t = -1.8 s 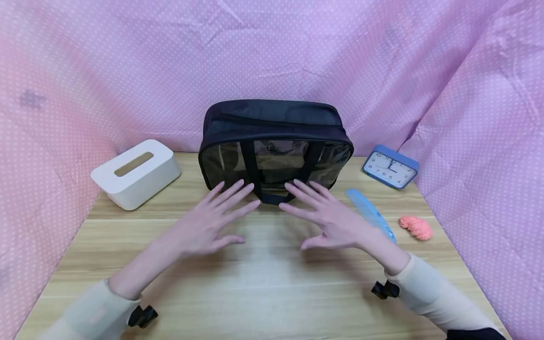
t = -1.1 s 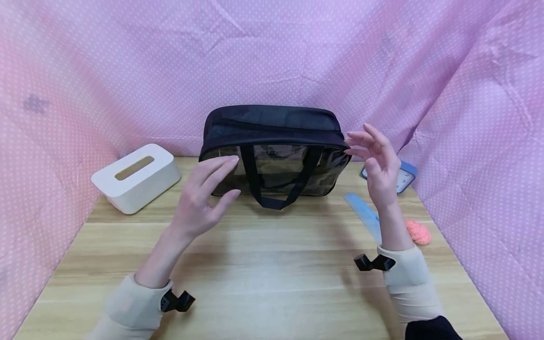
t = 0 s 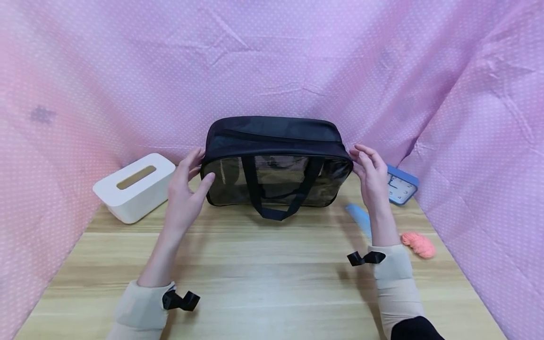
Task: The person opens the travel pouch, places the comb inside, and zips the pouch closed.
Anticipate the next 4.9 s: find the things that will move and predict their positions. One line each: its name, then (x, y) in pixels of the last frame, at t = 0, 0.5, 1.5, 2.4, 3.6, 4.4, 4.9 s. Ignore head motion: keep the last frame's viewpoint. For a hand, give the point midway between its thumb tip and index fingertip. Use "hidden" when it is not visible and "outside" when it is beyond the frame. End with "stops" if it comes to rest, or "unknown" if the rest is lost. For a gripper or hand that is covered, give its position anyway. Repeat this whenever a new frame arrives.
right hand: (358, 148) (345, 161) (343, 170) (350, 164) (343, 132) (303, 118) (271, 115)

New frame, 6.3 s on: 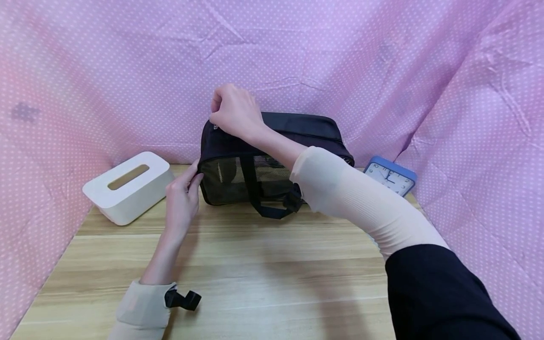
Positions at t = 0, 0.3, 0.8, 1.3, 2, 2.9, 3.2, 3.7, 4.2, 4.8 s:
light blue comb: (376, 229) (376, 229) (376, 229) (376, 229) (376, 229) (376, 229) (376, 229) (389, 233) stops
left hand: (198, 167) (198, 166) (197, 166) (198, 165) (197, 166) (199, 165) (197, 152) (221, 124) (237, 130) (237, 134)
right hand: (213, 112) (210, 109) (239, 108) (321, 111) (367, 163) (368, 214) (370, 223) (372, 227) stops

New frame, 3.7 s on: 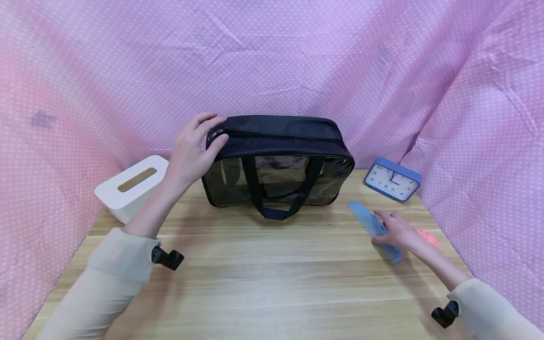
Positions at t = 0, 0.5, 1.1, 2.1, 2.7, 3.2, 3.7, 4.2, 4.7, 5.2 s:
light blue comb: (375, 229) (375, 228) (374, 228) (387, 182) (379, 136) (350, 118) (323, 111) (299, 120) (286, 132) (279, 136)
left hand: (223, 127) (238, 133) (238, 137) stops
right hand: (375, 228) (375, 230) (375, 231) (397, 185) (392, 140) (365, 119) (336, 108) (312, 115) (298, 125) (290, 129)

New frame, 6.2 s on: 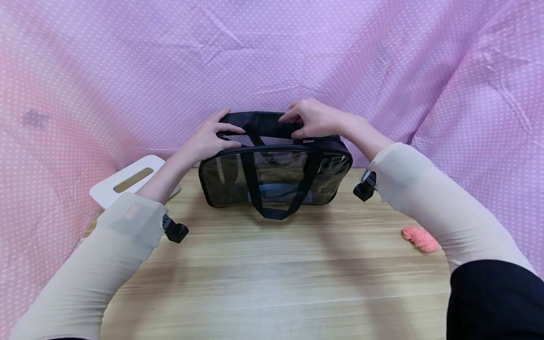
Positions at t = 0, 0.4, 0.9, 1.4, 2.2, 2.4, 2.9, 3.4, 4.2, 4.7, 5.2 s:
left hand: (237, 138) (237, 137) (233, 132) (205, 128) (208, 156) stops
right hand: (284, 127) (281, 126) (277, 124) (255, 116) (208, 136) (209, 138) (205, 138) (210, 127) (227, 125) (242, 126) (267, 123)

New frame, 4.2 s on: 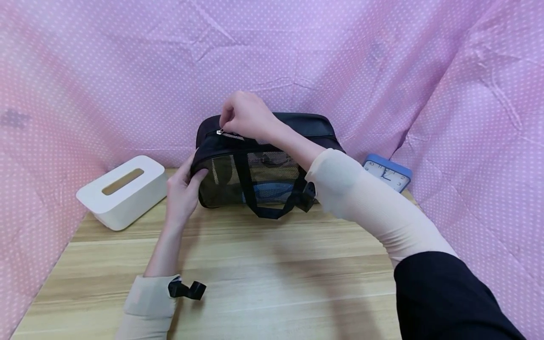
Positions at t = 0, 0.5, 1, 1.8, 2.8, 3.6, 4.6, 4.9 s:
right hand: (219, 124) (235, 125) (261, 122) (302, 122) (340, 134) (346, 140) (342, 161) (341, 164)

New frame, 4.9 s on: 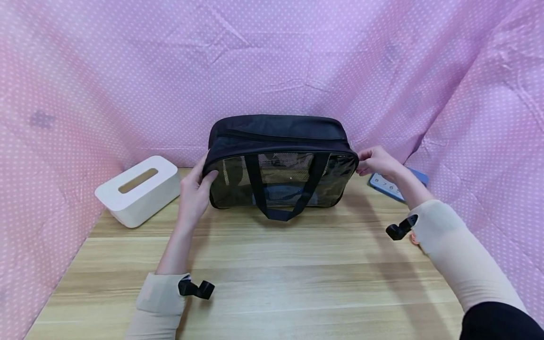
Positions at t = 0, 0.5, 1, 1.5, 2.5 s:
left hand: (211, 159) (211, 159) (211, 160) (200, 163) (161, 161)
right hand: (352, 166) (351, 168) (353, 169) (356, 171) (389, 159)

